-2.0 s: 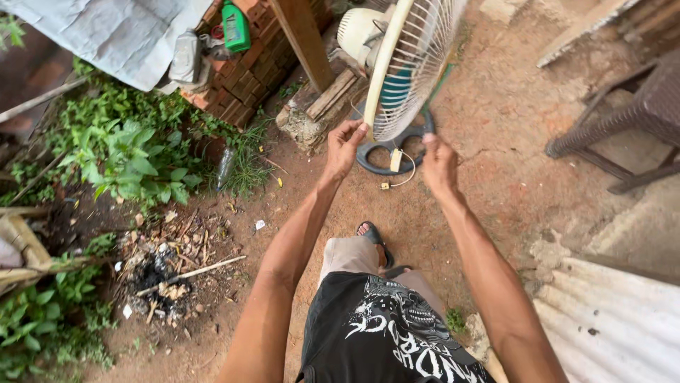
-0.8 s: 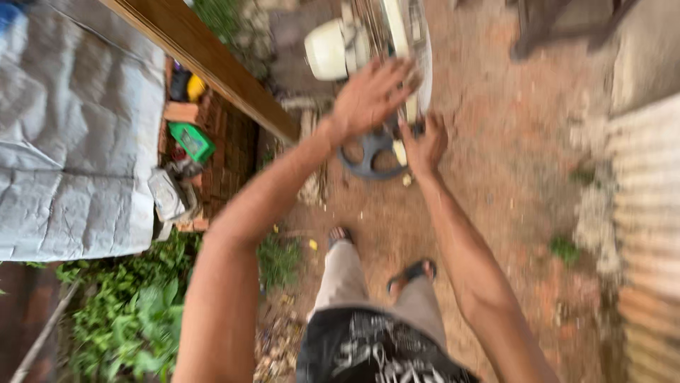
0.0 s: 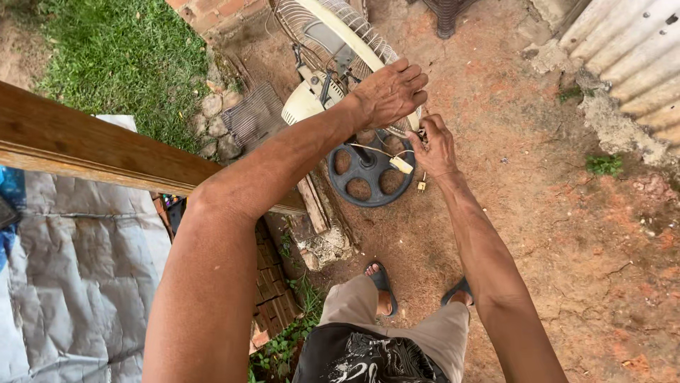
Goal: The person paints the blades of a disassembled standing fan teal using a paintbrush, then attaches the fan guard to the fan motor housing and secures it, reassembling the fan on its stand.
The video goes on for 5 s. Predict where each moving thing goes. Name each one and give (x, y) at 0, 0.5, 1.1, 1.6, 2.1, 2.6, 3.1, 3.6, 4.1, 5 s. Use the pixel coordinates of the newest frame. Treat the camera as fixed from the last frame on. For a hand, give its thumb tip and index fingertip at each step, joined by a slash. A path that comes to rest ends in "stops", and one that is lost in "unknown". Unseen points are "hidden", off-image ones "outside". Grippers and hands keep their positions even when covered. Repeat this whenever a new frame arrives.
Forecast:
white wire fan guard with cream rim: (356, 48) (373, 49) (411, 69) (421, 74) (422, 80) (418, 84) (428, 78) (429, 84) (396, 72) (374, 61)
small black-handled screwdriver: (423, 135) (423, 136) (447, 137) (434, 149) (434, 153) (438, 154) (437, 160) (433, 165) (441, 167) (441, 96)
left hand: (407, 104)/(404, 98) (411, 104)/(407, 97) (402, 161)/(407, 150) (404, 159)/(407, 150) (400, 160)/(420, 143) (405, 164)/(407, 143) (369, 137)/(402, 130) (381, 136)/(409, 131) (383, 129)/(376, 123) (373, 97)/(392, 99)
right hand: (404, 129)/(416, 121) (410, 126)/(421, 122) (424, 139)/(438, 123) (417, 144)/(424, 142) (420, 149)/(428, 142) (421, 151)/(430, 144) (420, 154)/(429, 150) (416, 160)/(421, 155) (418, 172)/(440, 160) (413, 98)/(421, 94)

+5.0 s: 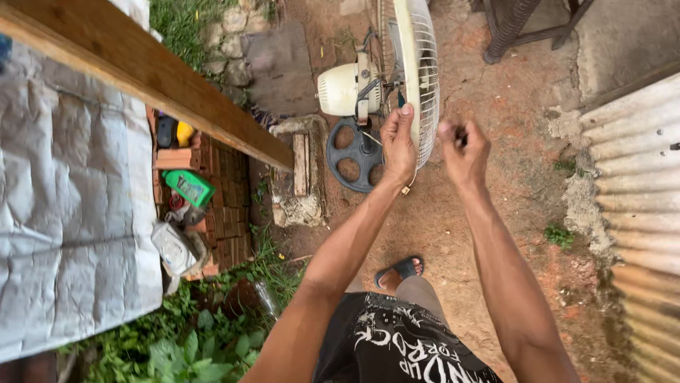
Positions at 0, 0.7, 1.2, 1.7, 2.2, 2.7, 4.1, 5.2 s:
white wire fan guard with cream rim: (419, 74) (409, 75) (402, 77) (392, 73) (385, 82) (397, 74) (372, 88) (367, 84)
small black-handled screwdriver: (460, 134) hidden hidden outside (388, 5) outside (410, 84) hidden
left hand: (403, 108)/(418, 116) (381, 77)/(363, 64) (388, 55)/(382, 66) (375, 63)/(371, 70) (375, 47)/(361, 61) (380, 65)/(356, 65) (345, 126)/(351, 161) (344, 132)/(348, 157)
right hand: (437, 125)/(444, 122) (400, 106)/(431, 76) (441, 27)/(448, 11) (396, 6)/outside (379, 15)/(369, 0) outside (396, 94)/(394, 83) (468, 67)/(443, 48)

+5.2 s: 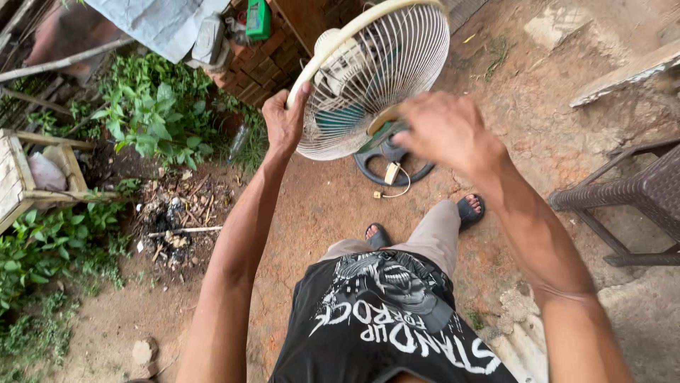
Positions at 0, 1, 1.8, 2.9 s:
small black-handled screwdriver: hidden (434, 16) outside hidden
left hand: (305, 85)/(303, 106) (314, 82)/(300, 109) (260, 123)/(287, 128) (303, 141)/(312, 118)
right hand: (393, 140)/(403, 111) (389, 24)/outside outside (490, 3)/outside

